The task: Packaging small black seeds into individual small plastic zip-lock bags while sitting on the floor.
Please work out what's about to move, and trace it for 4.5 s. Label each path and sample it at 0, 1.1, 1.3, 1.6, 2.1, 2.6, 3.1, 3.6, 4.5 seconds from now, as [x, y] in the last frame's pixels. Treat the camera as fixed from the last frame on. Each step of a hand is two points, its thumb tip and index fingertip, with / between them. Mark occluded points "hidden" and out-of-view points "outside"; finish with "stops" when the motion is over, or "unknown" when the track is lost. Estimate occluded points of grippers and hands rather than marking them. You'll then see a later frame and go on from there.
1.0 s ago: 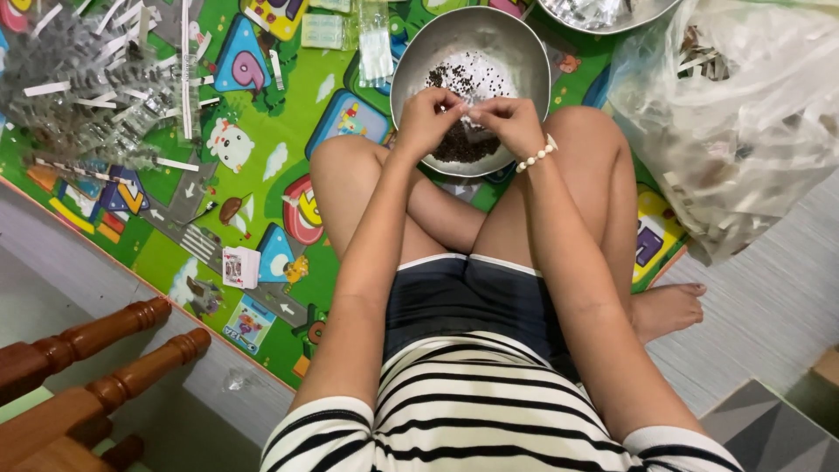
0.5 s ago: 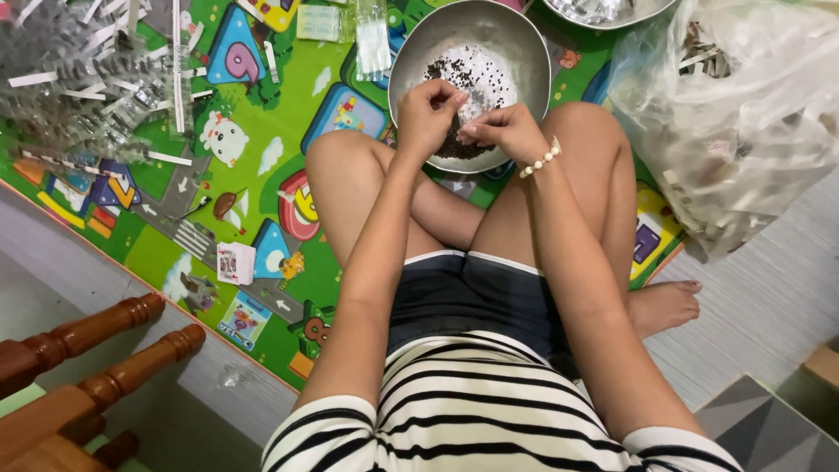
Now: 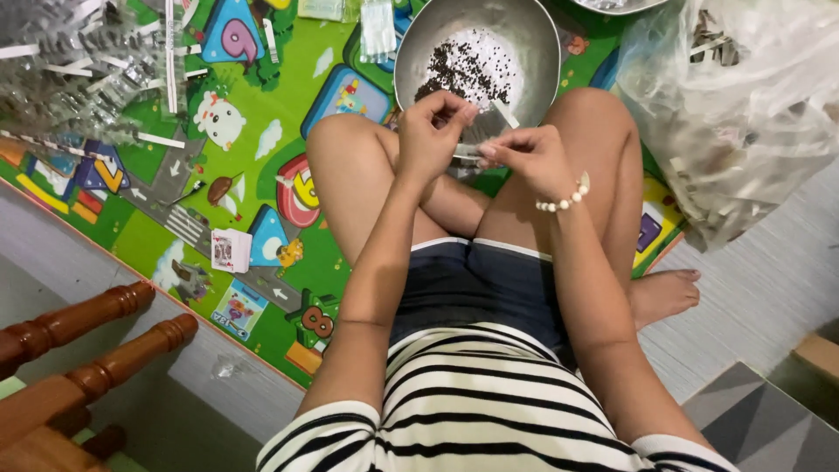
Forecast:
small clear zip-lock bag: [469, 152] [513, 170] [513, 170] [511, 169] [511, 184] [511, 191] [504, 196] stops
left hand: [474, 112]/[473, 115] [504, 168]/[502, 164] [504, 167]/[502, 161] [507, 171]/[503, 158] [509, 171]/[510, 174] [512, 177]/[513, 186] [503, 184]/[501, 192] [506, 191]/[506, 199] [504, 189]/[505, 187]
right hand: [482, 153]/[484, 150] [526, 172]/[528, 168] [529, 172]/[529, 172] [525, 170]/[527, 170] [516, 187]/[520, 175] [518, 180]/[514, 175] [511, 186]/[508, 185] [517, 199]/[516, 183] [516, 195]/[511, 198]

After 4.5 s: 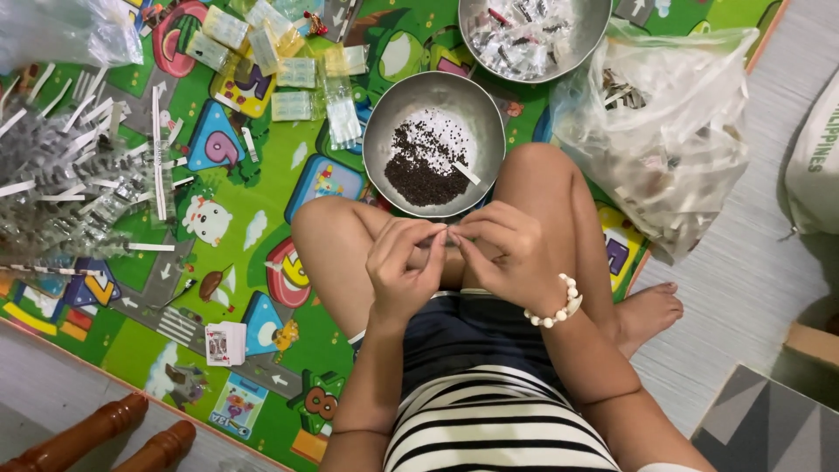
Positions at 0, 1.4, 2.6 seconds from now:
left hand: [445, 227]/[445, 226] [425, 229]/[427, 229] [448, 238]/[448, 237]
right hand: [457, 231]/[454, 234] [463, 226]/[459, 230] [471, 233]/[471, 236]

